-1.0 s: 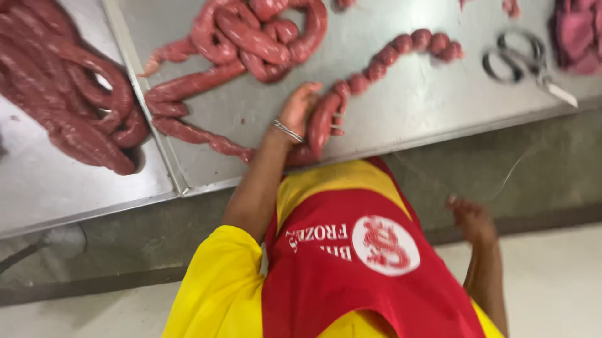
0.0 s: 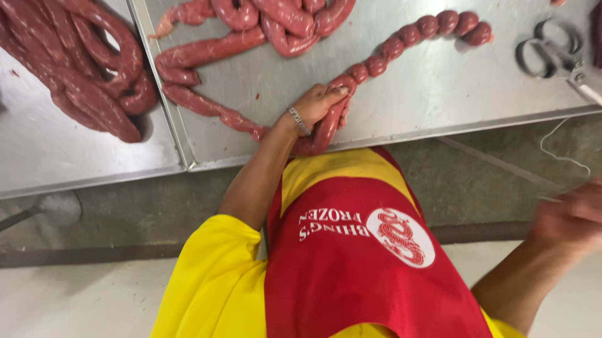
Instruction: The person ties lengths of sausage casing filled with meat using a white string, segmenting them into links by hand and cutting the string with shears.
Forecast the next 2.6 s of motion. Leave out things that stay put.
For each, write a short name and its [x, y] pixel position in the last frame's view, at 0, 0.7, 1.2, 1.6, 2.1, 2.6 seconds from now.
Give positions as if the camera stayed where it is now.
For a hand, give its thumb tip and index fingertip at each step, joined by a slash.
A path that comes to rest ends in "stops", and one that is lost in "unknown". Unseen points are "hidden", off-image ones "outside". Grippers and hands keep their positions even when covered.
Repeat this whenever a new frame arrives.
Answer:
long sausage with tied links: [342, 91] [332, 87] [324, 85] [325, 88] [320, 91] [323, 71]
thin white string: [546, 150] [479, 135] [461, 119] [484, 164] [462, 169] hidden
left hand: [346, 86]/[347, 105] [340, 105]/[341, 92] [325, 86]/[325, 108] [324, 89]/[328, 103] [328, 108]/[329, 91] [331, 79]/[324, 88]
right hand: [454, 196]/[453, 192] [526, 102]/[536, 85] [380, 129]/[372, 108] [450, 199]/[447, 194] [495, 159]/[490, 157] [446, 17]/outside

